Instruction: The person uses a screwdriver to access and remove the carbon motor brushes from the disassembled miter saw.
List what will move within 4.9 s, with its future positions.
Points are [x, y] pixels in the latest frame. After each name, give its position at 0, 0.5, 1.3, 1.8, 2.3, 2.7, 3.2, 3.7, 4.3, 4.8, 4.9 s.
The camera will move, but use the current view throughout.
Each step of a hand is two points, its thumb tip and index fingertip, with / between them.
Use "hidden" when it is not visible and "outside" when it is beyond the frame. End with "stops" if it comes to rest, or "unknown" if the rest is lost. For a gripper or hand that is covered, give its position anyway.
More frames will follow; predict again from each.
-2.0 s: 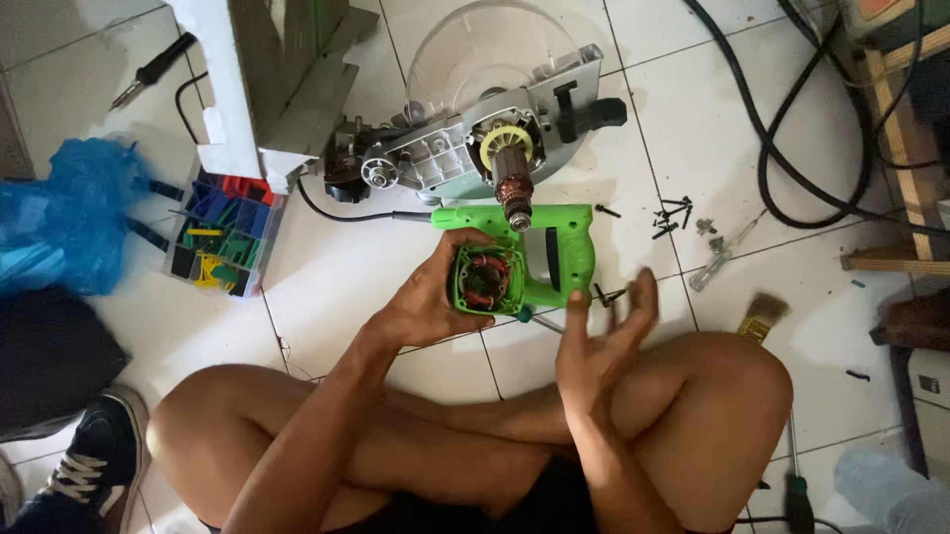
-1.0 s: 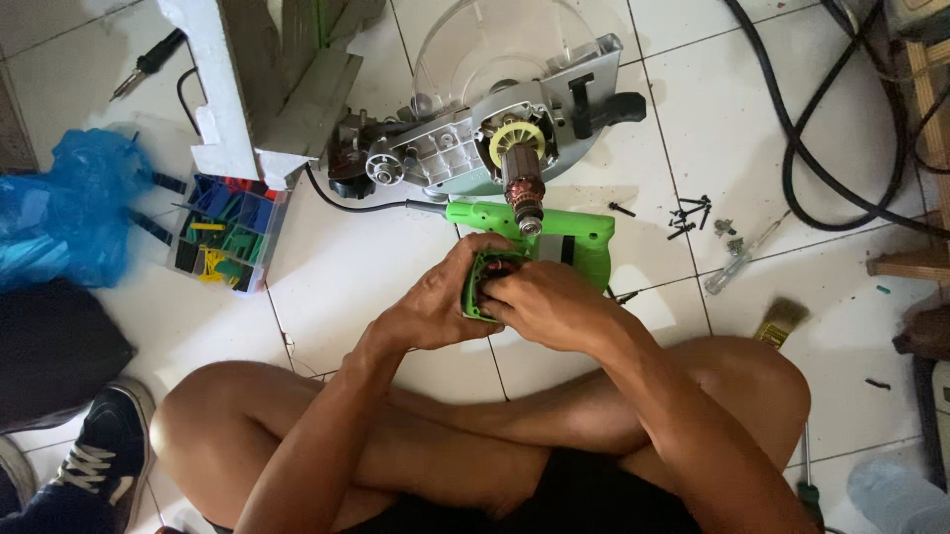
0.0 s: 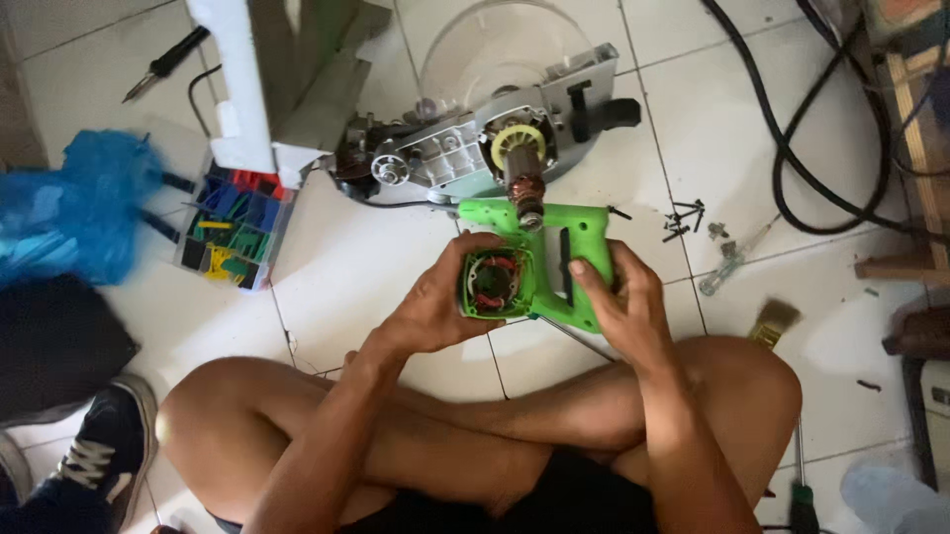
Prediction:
green motor housing with handle: [525, 270] [510, 280] [507, 268] [511, 267] [492, 270] [502, 270] [520, 266] [530, 267] stops
left hand: [505, 320]/[497, 240] [484, 320]/[459, 260] [484, 324]/[454, 250] [487, 322]/[458, 249] [481, 327]/[452, 254] [487, 324]/[458, 252] [499, 318]/[473, 245] [513, 316]/[487, 245] stops
right hand: [576, 269]/[581, 259] [569, 279]/[581, 274] [591, 256]/[595, 244] [589, 256]/[608, 225] [587, 287]/[626, 257] [626, 287]/[653, 266] [740, 256]/[744, 251] [724, 252]/[726, 247] [724, 247]/[725, 244] [715, 250]/[717, 248] [714, 252]/[716, 250]

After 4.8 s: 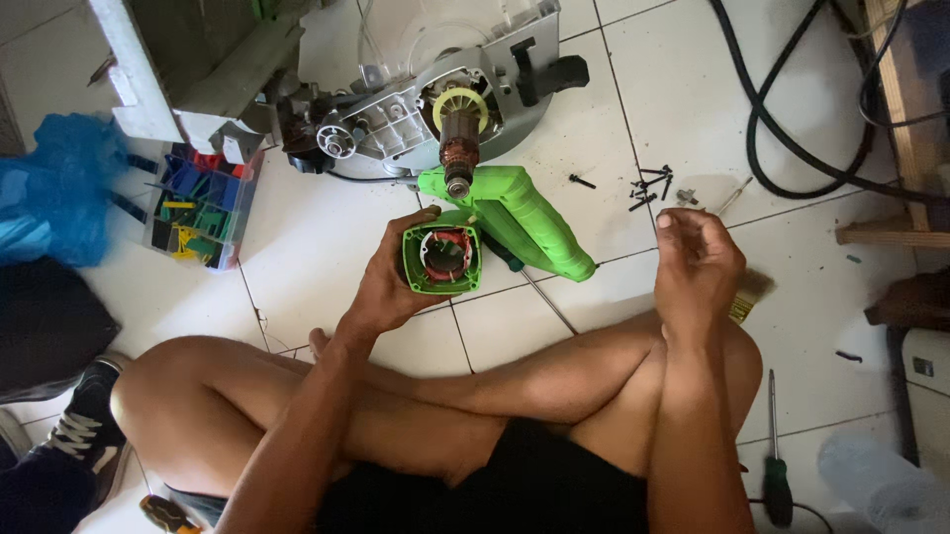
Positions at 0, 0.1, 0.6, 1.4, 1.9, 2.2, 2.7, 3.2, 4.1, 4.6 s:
green motor housing with handle: [475, 239] [475, 238] [473, 239] [475, 239] [466, 235] [465, 231] [456, 228] [459, 221] [461, 218] [465, 215]
left hand: [460, 291]/[431, 219] [462, 292]/[432, 218] [461, 293]/[430, 218] [456, 294]/[427, 219] [446, 290]/[423, 220] [446, 292]/[422, 224] [441, 286]/[408, 217] [448, 285]/[415, 221] [456, 279]/[417, 220] [458, 278]/[423, 219]
right hand: [666, 218]/[669, 216] [664, 220]/[667, 218] [611, 238]/[621, 234] [421, 312]/[437, 285] [398, 307]/[442, 282] [399, 304]/[453, 281] [416, 309]/[441, 277] [409, 288]/[436, 275] [421, 260]/[441, 260] [427, 264]/[449, 272]

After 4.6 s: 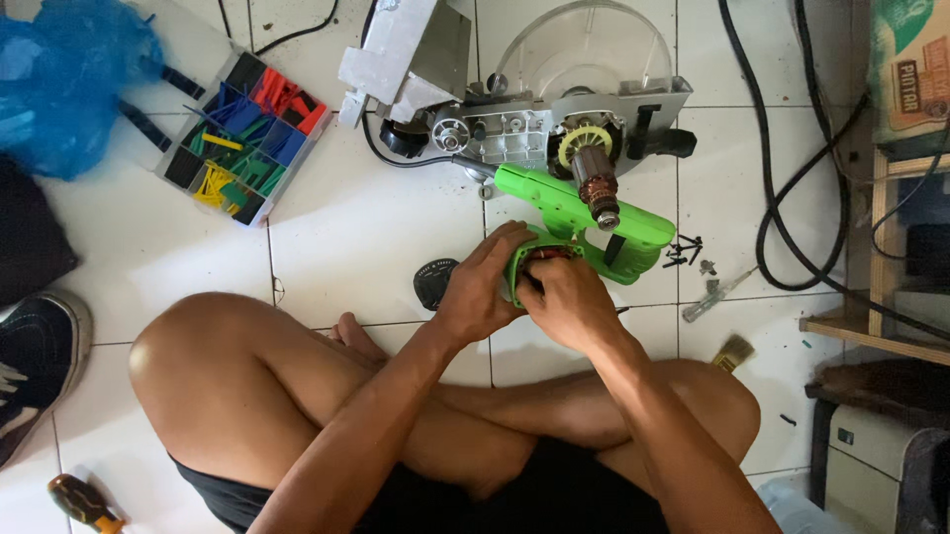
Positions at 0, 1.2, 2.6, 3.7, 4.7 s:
left hand: [548, 295]/[534, 233] [541, 291]/[531, 226] [529, 286]/[529, 252] [528, 271]/[526, 261] [541, 298]/[531, 259]
right hand: [516, 275]/[526, 286] [520, 262]/[522, 284] [579, 276]/[576, 239] [541, 272]/[575, 232] [536, 271]/[574, 237]

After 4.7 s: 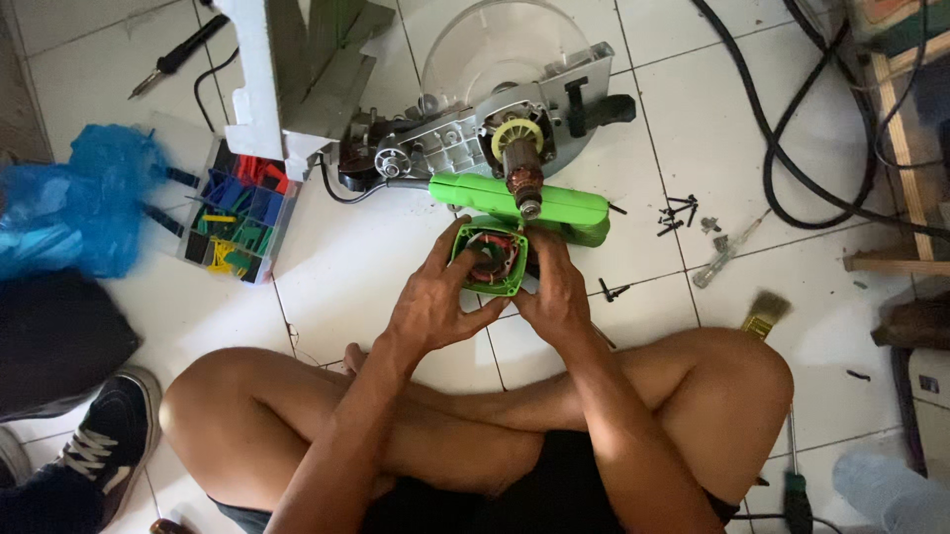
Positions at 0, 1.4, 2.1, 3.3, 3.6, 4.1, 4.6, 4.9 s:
green motor housing with handle: [505, 237] [493, 237] [485, 232] [485, 231] [492, 233] [509, 241] stops
left hand: [501, 299]/[483, 263] [505, 278]/[494, 292] [489, 273]/[476, 281] [473, 265]/[474, 265] [478, 260]/[482, 260] [490, 263]/[499, 260] [490, 268]/[493, 273] [498, 269]/[495, 277]
right hand: [495, 273]/[520, 232] [507, 276]/[514, 238] [501, 273]/[504, 231] [501, 266]/[515, 248] [514, 265]/[535, 247] [575, 260]/[573, 254] [588, 267]/[581, 249] [570, 267]/[581, 238]

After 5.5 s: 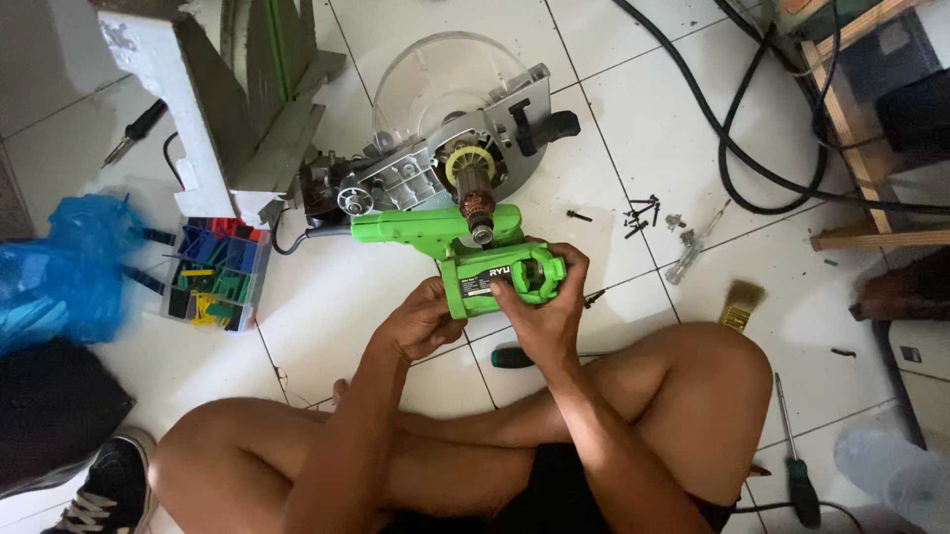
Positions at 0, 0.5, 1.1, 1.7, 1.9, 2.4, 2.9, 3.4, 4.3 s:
green motor housing with handle: [481, 264] [486, 267] [494, 266] [493, 265] [466, 263] [452, 276] [468, 274] [464, 279] [443, 277]
left hand: [472, 293]/[476, 304] [472, 297]/[477, 307] [467, 282]/[481, 291] [468, 254]/[454, 254] [436, 246]/[468, 246] [433, 252]/[470, 257] [459, 252]/[473, 254] [450, 252]/[469, 253] [412, 256]/[439, 272]
right hand: [490, 284]/[547, 249] [496, 292]/[548, 246] [484, 297]/[558, 254] [469, 297]/[537, 249] [460, 317]/[513, 256] [445, 337]/[474, 296] [498, 316]/[494, 273] [480, 296]/[482, 263] [464, 307]/[473, 279]

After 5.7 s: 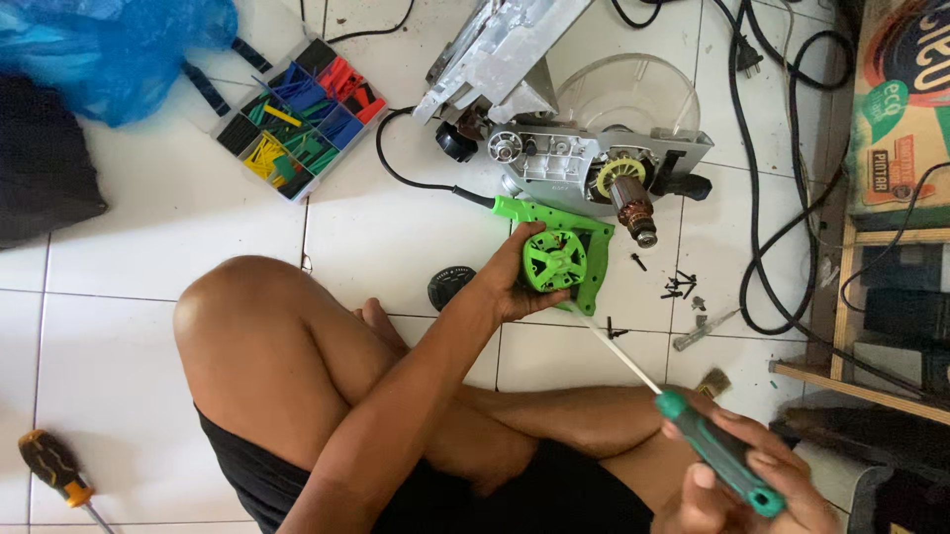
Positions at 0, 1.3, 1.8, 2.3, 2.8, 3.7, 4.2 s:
green-handled screwdriver: [683, 415] [606, 368] [606, 358] [594, 382] [581, 387] [576, 390] [570, 383]
left hand: [545, 223]/[558, 247] [544, 245]/[555, 263] [545, 248]/[556, 265] [547, 263]/[558, 259] [552, 263]/[551, 259] [550, 267]/[547, 261] [549, 265]/[539, 259]
right hand: [721, 454]/[761, 459] [619, 397]/[650, 389] [616, 382]/[647, 375] [608, 412]/[598, 372] [579, 395]/[590, 374] [572, 399]/[579, 386] [568, 397]/[577, 382]

